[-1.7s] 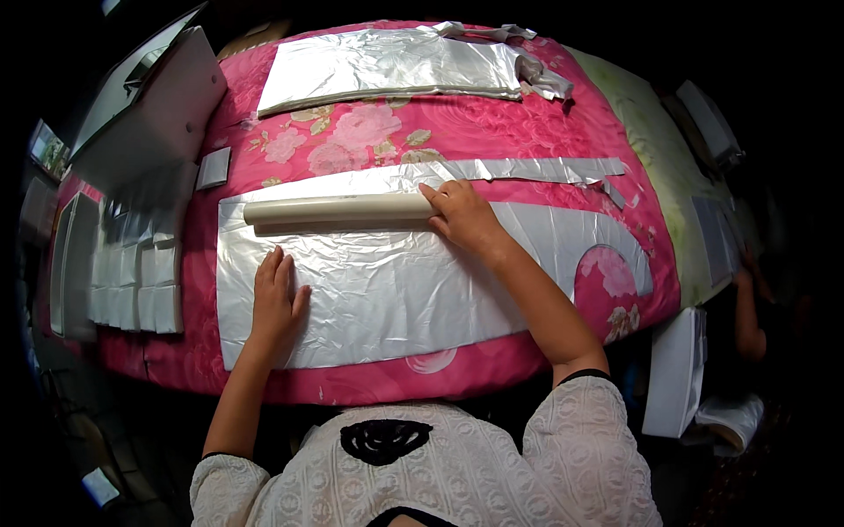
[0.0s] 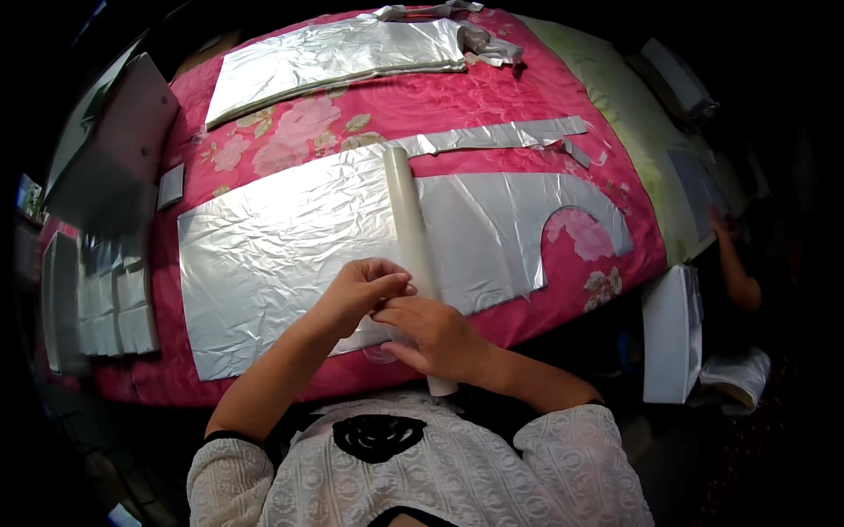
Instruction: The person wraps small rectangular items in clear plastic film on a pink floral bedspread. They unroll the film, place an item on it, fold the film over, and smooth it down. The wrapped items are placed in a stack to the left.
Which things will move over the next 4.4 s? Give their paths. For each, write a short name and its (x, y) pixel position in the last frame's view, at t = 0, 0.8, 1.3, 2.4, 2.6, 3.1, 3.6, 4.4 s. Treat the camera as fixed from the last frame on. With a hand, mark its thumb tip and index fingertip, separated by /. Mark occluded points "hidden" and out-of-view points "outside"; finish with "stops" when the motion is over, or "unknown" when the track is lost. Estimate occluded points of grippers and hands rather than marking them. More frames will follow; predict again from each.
cream plastic pipe: (417, 263) (422, 268) (420, 272) (414, 272) (414, 272) (424, 273) (310, 304) (207, 337)
thin white plastic apron: (369, 244) (314, 266) (314, 266) (304, 272) (306, 260) (295, 268) (297, 265) (205, 291)
left hand: (403, 275)/(406, 280) (272, 268)/(277, 244) (408, 290)/(395, 242) (408, 296)/(396, 248) (408, 286)/(395, 244) (416, 288)/(399, 240) (232, 314)/(222, 279) (262, 418)/(246, 396)
right hand: (384, 346)/(384, 321) (441, 371)/(460, 361) (428, 320)/(453, 319) (270, 179)/(283, 135) (205, 316)/(212, 265) (424, 269)/(412, 232) (281, 381)/(267, 366) (197, 320)/(202, 266)

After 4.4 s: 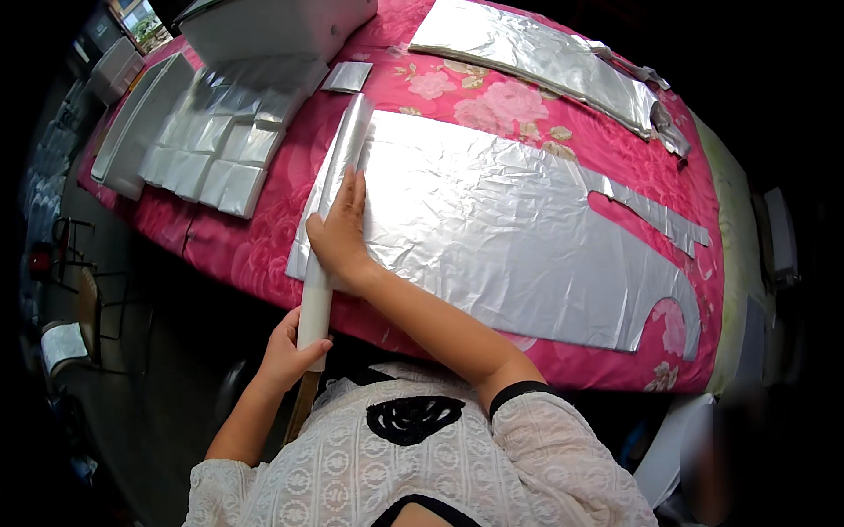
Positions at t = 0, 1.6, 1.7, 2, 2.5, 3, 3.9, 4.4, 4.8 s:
cream plastic pipe: (324, 237) (418, 305) (415, 305) (403, 311) (388, 332) (440, 292) (518, 240) (495, 273) (512, 171)
thin white plastic apron: (336, 191) (446, 269) (445, 269) (439, 271) (488, 241) (478, 245) (472, 263) stops
left hand: (331, 344)/(320, 313) (382, 344)/(392, 357) (378, 347)/(389, 360) (379, 362)/(381, 360) (350, 381)/(355, 372) (394, 308)/(408, 271) (450, 376)/(479, 322) (446, 372)/(482, 327) (435, 365)/(468, 340)
right hand: (314, 214)/(352, 167) (511, 181)/(514, 176) (522, 179)/(525, 174) (507, 193)/(504, 203) (563, 181)/(564, 189) (534, 172)/(534, 176) (524, 257)/(525, 221) (506, 286)/(491, 253) (511, 188)/(503, 155)

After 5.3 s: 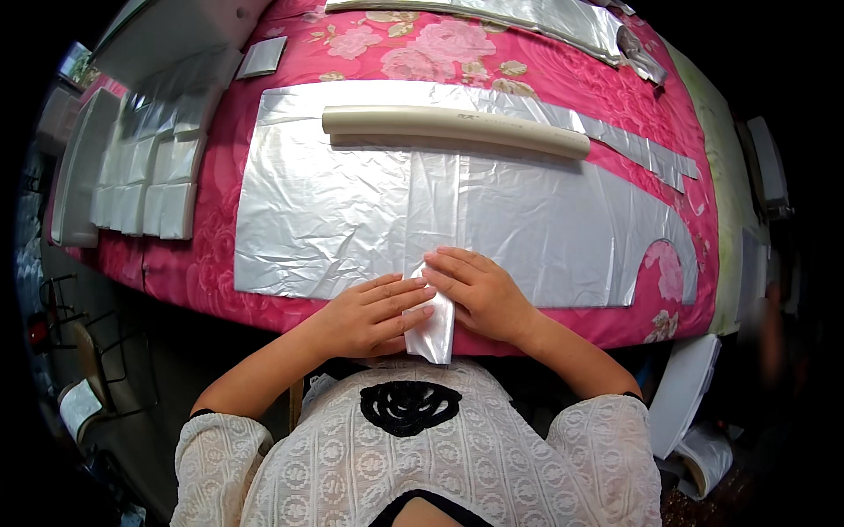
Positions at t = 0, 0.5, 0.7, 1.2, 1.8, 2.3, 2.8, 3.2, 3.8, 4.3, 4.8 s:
thin white plastic apron: (433, 250) (437, 204) (436, 202) (432, 207) (439, 237) (446, 242) (439, 223) (444, 227) (383, 269) (322, 283) (277, 55)
left hand: (403, 335)/(429, 304) (412, 250)/(397, 201) (432, 282)/(429, 216) (428, 279)/(428, 230) (415, 303)/(425, 287) (416, 272)/(426, 235) (420, 234)/(409, 175) (470, 276)/(443, 194) (343, 336)/(354, 336) (322, 295)/(319, 278) (272, 55)/(270, 45)
right hand: (451, 296)/(429, 272) (453, 232)/(454, 242) (449, 222)/(455, 240) (454, 237)/(445, 200) (463, 260)/(452, 247) (462, 253)/(461, 252) (453, 229)/(467, 246) (459, 245)/(479, 241) (342, 300)/(342, 244) (345, 286)/(342, 274) (406, 288)/(402, 256)

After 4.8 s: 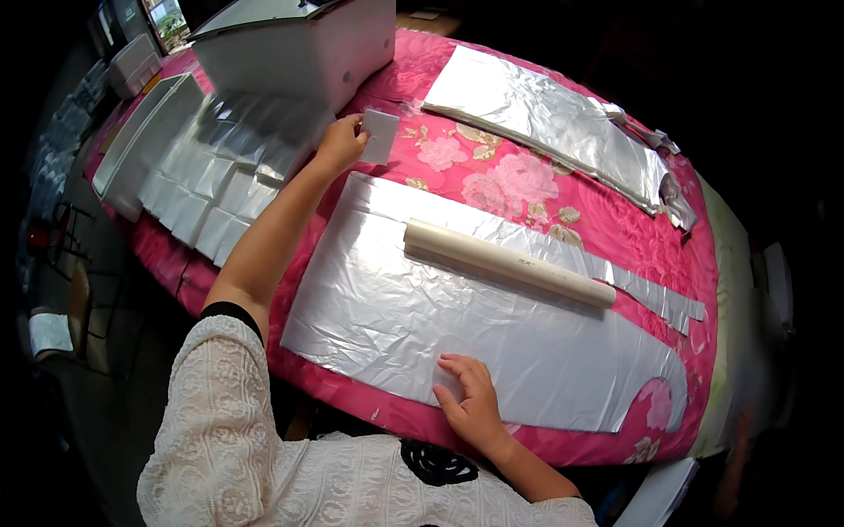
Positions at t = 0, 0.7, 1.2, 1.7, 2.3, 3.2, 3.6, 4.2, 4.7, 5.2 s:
cream plastic pipe: (512, 263) (514, 263) (548, 341) (570, 358) (557, 355) (554, 378) stops
thin white plastic apron: (462, 314) (462, 314) (462, 314) (505, 324) (461, 309) (472, 315) (462, 303) (467, 308) (445, 295) (428, 288)
left hand: (371, 133)/(371, 121) (469, 293)/(496, 267) (531, 417)/(555, 372) (551, 424)/(574, 383) (382, 294)/(383, 294) (520, 388)/(540, 346) (518, 387)/(538, 344) (523, 390)/(539, 346) (527, 384)/(543, 345) (534, 396)/(552, 343)
right hand: (438, 390)/(443, 364) (575, 319)/(590, 288) (623, 372)/(636, 352) (650, 378)/(655, 383) (506, 453)/(532, 456) (529, 435)/(536, 434) (618, 257)/(605, 252) (715, 249)/(709, 231) (294, 334)/(310, 255) (562, 399)/(567, 359)

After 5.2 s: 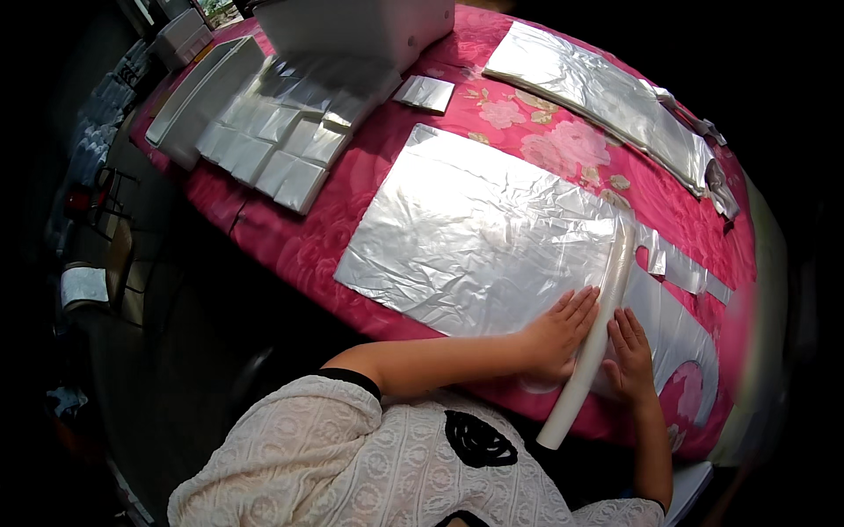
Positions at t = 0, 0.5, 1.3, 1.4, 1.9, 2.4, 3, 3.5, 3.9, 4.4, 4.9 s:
cream plastic pipe: (597, 336) (477, 273) (394, 239) (411, 247) (447, 267) (421, 329) (404, 356) (504, 307) (507, 301) (621, 267) (536, 290)
thin white plastic apron: (481, 237) (489, 231) (420, 196) (439, 195) (469, 225) (458, 295) (573, 270) (515, 286) (519, 278) (519, 282) (517, 271)
left hand: (575, 355)/(596, 301) (360, 263)/(375, 232) (338, 347)/(382, 326) (358, 348)/(405, 332) (420, 327)/(425, 323) (388, 375)/(392, 372) (351, 398)/(364, 386) (475, 335)/(502, 301) (472, 401)/(505, 345) (479, 406)/(515, 354) (471, 389)/(507, 364)
right hand: (603, 359)/(610, 320) (436, 324)/(418, 288) (389, 201)/(418, 176) (407, 200)/(423, 188) (425, 261)/(446, 241) (544, 219)/(541, 224) (644, 222)/(641, 227) (573, 215)/(572, 218) (576, 211)/(582, 200) (616, 287)/(627, 254) (549, 307)/(540, 273)

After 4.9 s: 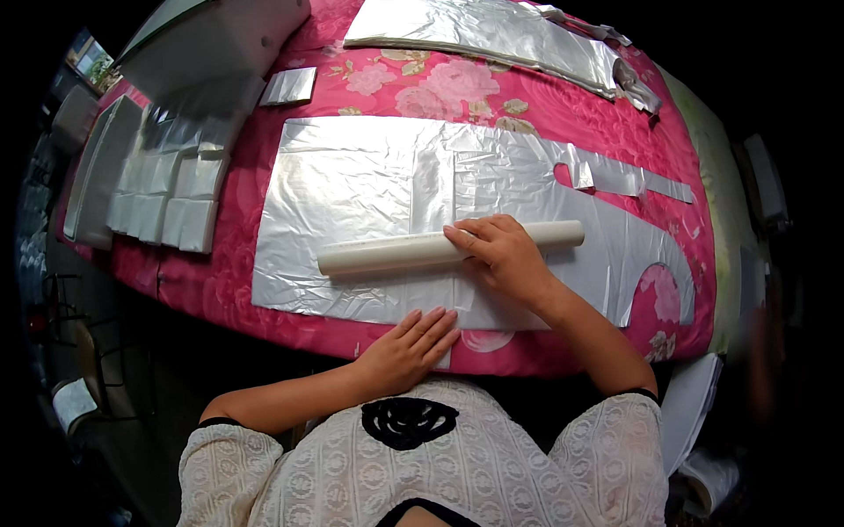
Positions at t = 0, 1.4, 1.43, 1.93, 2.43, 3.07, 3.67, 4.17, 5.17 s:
cream plastic pipe: (452, 245) (454, 148) stops
thin white plastic apron: (435, 231) (436, 228) (436, 225) (438, 224) (440, 223) (444, 256) (445, 248) (438, 245) (299, 88)
left hand: (429, 364)/(453, 329) (411, 269)/(404, 224) (410, 269)/(400, 216) (431, 298)/(431, 249) (423, 271)/(427, 264) (421, 289)/(421, 254) (467, 296)/(440, 225) (384, 344)/(391, 332) (295, 87)/(285, 79)
right hand: (473, 258)/(449, 227) (451, 254)/(455, 267) (450, 251)/(456, 267) (451, 269)/(441, 232) (471, 245)/(448, 226) (461, 270)/(458, 271) (457, 255)/(467, 271) (400, 271)/(406, 219) (403, 311)/(396, 281)

